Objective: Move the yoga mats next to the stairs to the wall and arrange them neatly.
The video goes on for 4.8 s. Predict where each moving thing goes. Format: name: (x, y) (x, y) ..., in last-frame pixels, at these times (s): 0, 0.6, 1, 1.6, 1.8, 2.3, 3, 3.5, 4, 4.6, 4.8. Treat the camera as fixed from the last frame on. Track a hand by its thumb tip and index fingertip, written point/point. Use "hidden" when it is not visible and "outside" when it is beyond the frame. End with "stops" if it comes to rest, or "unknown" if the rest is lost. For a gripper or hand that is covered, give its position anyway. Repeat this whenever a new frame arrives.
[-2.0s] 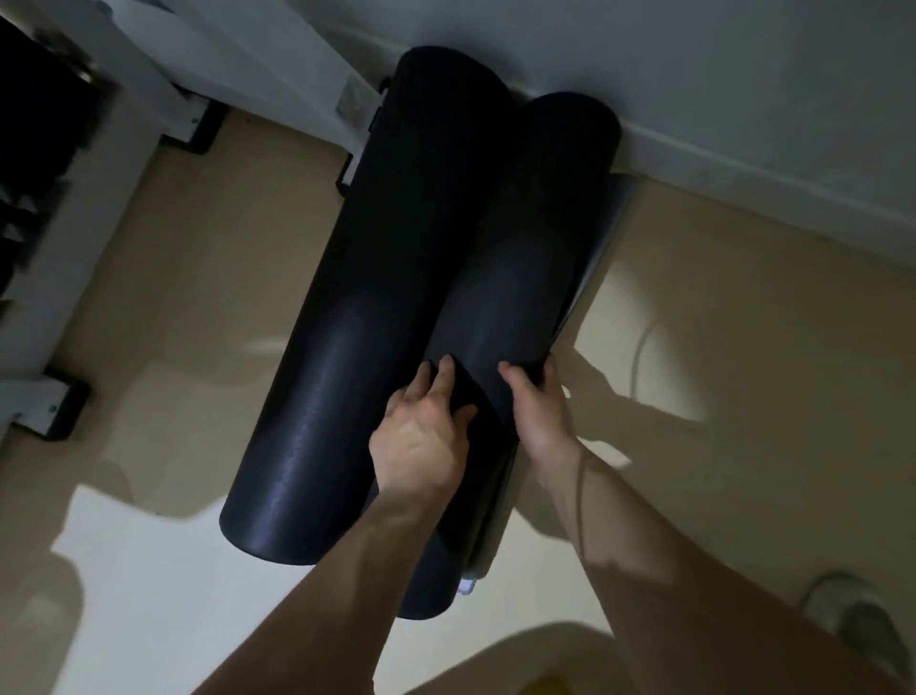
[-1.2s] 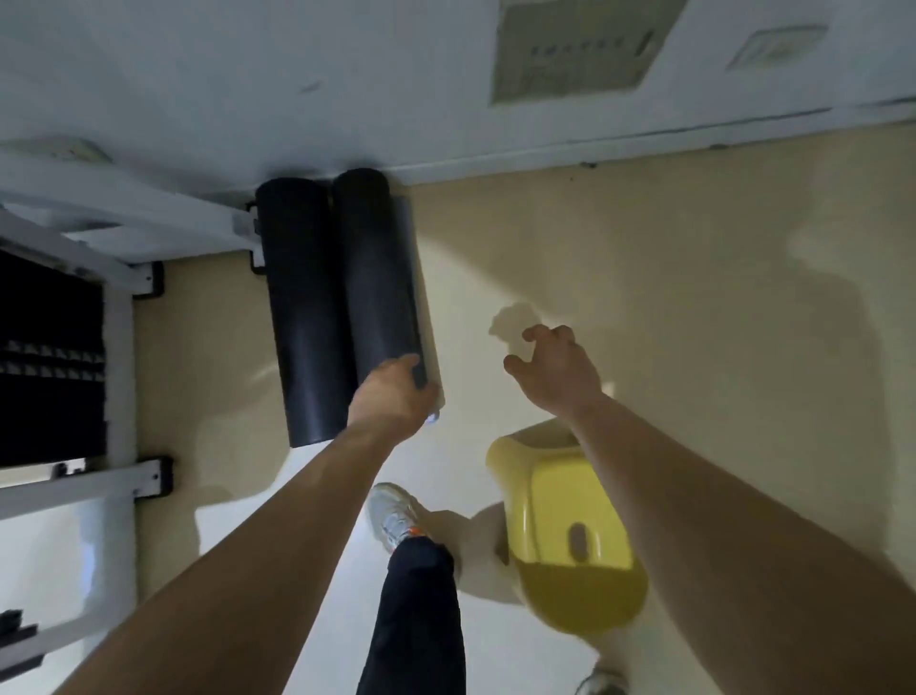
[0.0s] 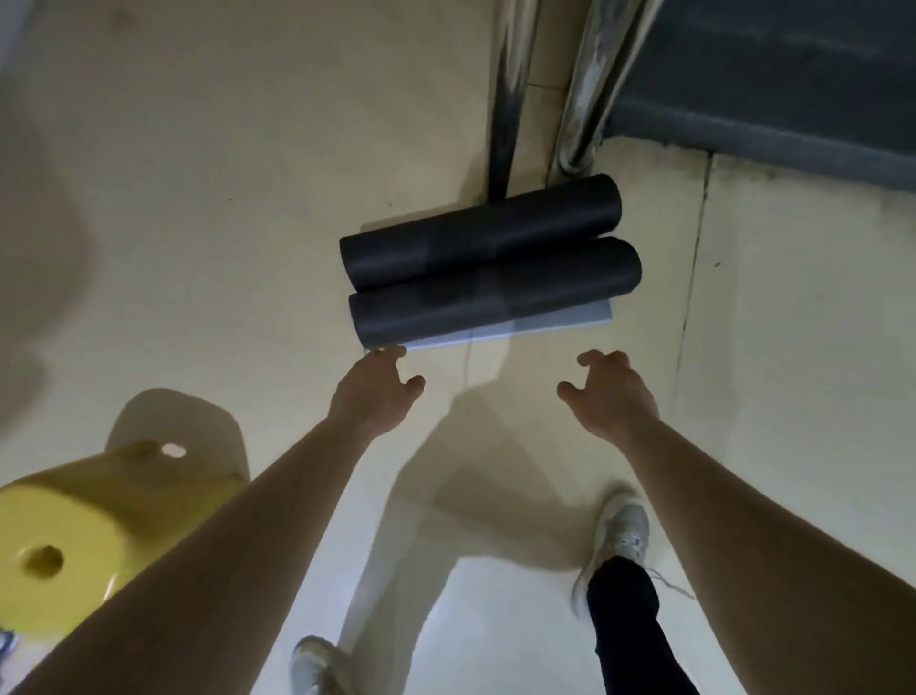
rolled black yoga mat: (495, 294) (500, 294) (488, 300) (472, 302) (470, 307) (471, 309) (507, 360) (519, 410) (357, 552) outside outside
left hand: (416, 375)/(396, 343) (391, 318)/(350, 330) (381, 309)/(342, 325) (445, 304)/(423, 281) (466, 324)/(442, 294) (467, 329)/(441, 284) (512, 368)/(479, 347) (525, 415)/(501, 408) (340, 634)/(317, 586) outside outside
right hand: (562, 382)/(582, 355) (591, 278)/(635, 271) (576, 284)/(623, 266) (554, 313)/(601, 263) (552, 323)/(607, 297) (504, 303)/(544, 321) (525, 352)/(553, 351) (517, 412)/(543, 389) (324, 583)/(359, 496) outside outside

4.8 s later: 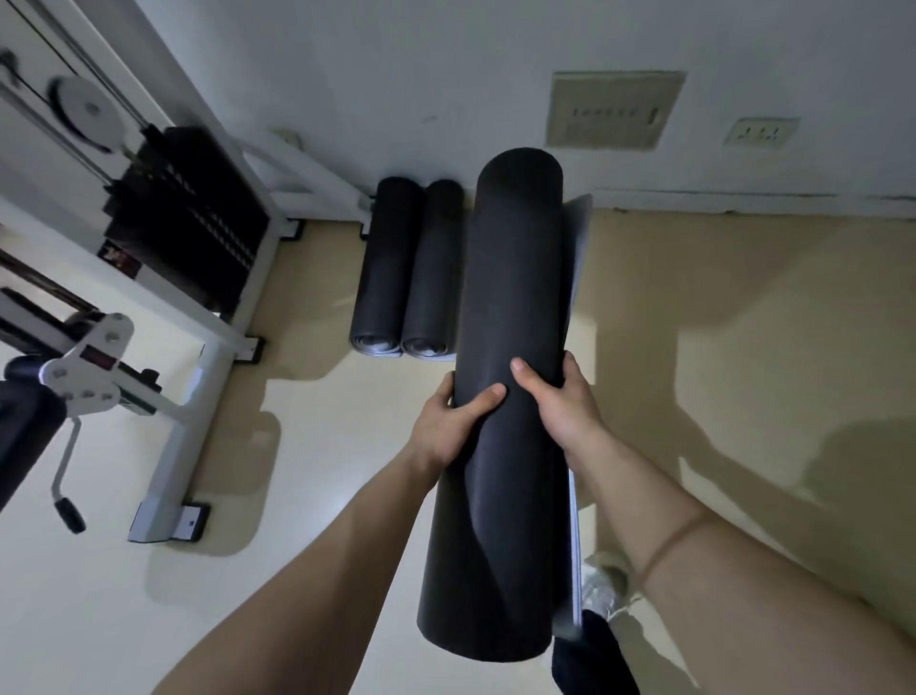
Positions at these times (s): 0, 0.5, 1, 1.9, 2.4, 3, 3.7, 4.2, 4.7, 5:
rolled black yoga mat: (505, 391) (482, 249) (485, 262) stops
left hand: (505, 391)/(487, 373) (482, 222)/(467, 226) (485, 247)/(466, 252) (466, 254)/(455, 253) (517, 256)/(504, 243) (707, 553)/(696, 504) outside outside (880, 692)/(865, 630) (886, 692)/(848, 621)
right hand: (511, 359)/(532, 348) (482, 204)/(493, 213) (487, 251)/(494, 252) (505, 236)/(521, 237) (585, 255)/(599, 246) (848, 665)/(881, 655) outside outside outside outside

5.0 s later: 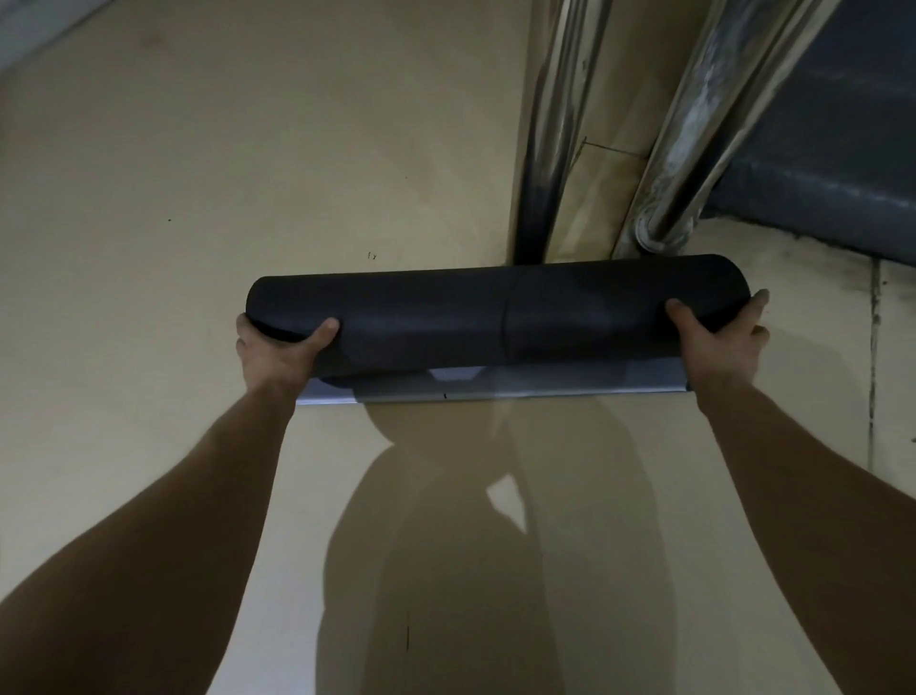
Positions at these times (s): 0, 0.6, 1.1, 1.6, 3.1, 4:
rolled black yoga mat: (498, 315) (500, 324) (499, 343) (476, 396) hidden outside
left hand: (334, 321)/(260, 315) (395, 312)/(379, 283) (486, 354)/(467, 298) (466, 371)/(445, 394) unknown
right hand: (666, 305)/(753, 298) (545, 328)/(565, 273) (533, 385)/(592, 404) (515, 351)/(536, 380) unknown

